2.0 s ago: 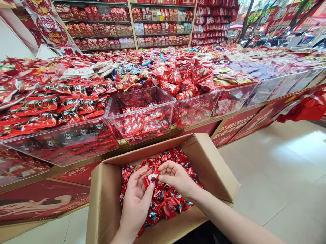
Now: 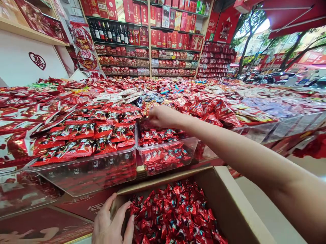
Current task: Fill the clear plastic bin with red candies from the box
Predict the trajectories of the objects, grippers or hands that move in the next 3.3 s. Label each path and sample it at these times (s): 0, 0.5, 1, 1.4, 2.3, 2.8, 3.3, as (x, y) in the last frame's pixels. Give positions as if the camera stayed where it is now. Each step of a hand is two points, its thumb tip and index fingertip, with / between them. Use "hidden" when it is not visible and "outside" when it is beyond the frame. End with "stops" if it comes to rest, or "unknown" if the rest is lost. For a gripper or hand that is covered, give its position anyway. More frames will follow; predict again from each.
red and teal wrapped candy: hidden hidden (184, 216) (185, 221) (190, 223) (177, 212) (174, 218)
left hand: (129, 216)/(129, 203) (134, 214)/(131, 203) (162, 226)/(158, 203) (185, 223)/(182, 222) (190, 235)/(182, 221) (182, 228)/(175, 225) (149, 227)/(147, 213)
right hand: (153, 120)/(151, 122) outside/(184, 236) (191, 230)/(189, 231) (194, 240)/outside (196, 218)/(194, 216) (188, 232)/(187, 214) (186, 229)/(181, 223)

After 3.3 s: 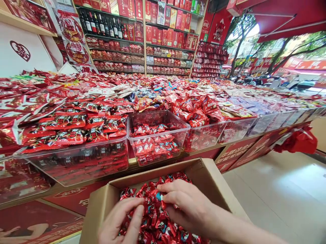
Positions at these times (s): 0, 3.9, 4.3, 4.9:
left hand: (137, 209)/(136, 197) (124, 197)/(125, 189) stops
right hand: (170, 206)/(165, 200) (167, 149)/(171, 150) (171, 149)/(166, 151) (169, 146)/(167, 149)

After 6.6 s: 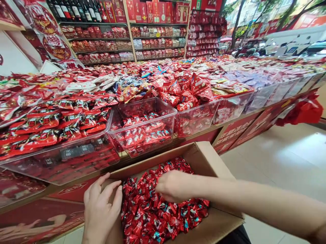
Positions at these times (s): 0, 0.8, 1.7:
left hand: (120, 186)/(121, 182) (160, 195)/(155, 184) (160, 197)/(157, 194)
right hand: (164, 193)/(160, 191) (159, 177)/(161, 183) (159, 185)/(158, 194)

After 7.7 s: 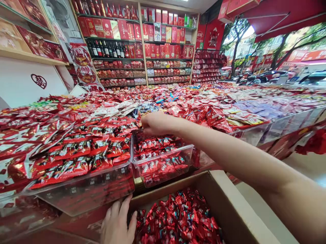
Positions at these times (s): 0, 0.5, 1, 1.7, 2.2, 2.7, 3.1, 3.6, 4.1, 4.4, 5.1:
red and teal wrapped candy: hidden hidden hidden (171, 233) (140, 216) (139, 216) (141, 215) (136, 224) (148, 216) hidden hidden
left hand: (131, 213)/(131, 198) (139, 214)/(135, 197) (141, 219)/(140, 202) (177, 233)/(162, 210) (140, 226)/(135, 210) (139, 232)/(138, 216) (140, 229)/(138, 214) (136, 235)/(122, 216) unknown
right hand: (150, 137)/(149, 135) (192, 223)/(191, 221) (178, 217)/(177, 217) outside/(171, 227) (161, 145)/(160, 145) (163, 157)/(164, 156) (163, 158)/(163, 156) (143, 215)/(147, 209) (166, 215)/(169, 219) (165, 145)/(165, 144) (170, 162)/(168, 157)

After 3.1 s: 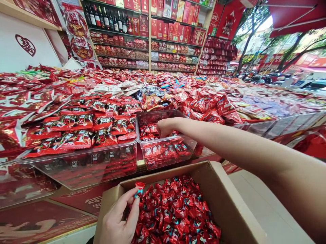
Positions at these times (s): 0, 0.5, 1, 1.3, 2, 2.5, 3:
red and teal wrapped candy: (140, 190) (138, 196) (157, 189) hidden hidden hidden hidden
left hand: (138, 202)/(137, 189) (138, 206)/(123, 190) unknown
right hand: (164, 140)/(163, 139) (149, 188)/(151, 183) (177, 189)/(177, 193) (170, 126)/(169, 126) (171, 145)/(169, 141) unknown

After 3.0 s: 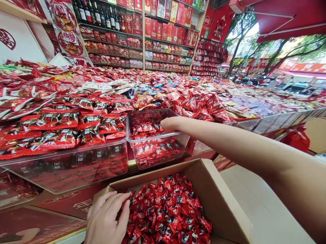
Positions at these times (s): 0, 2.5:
left hand: (128, 204)/(129, 195) (141, 213)/(142, 198)
right hand: (170, 138)/(169, 134) (175, 222)/(173, 221)

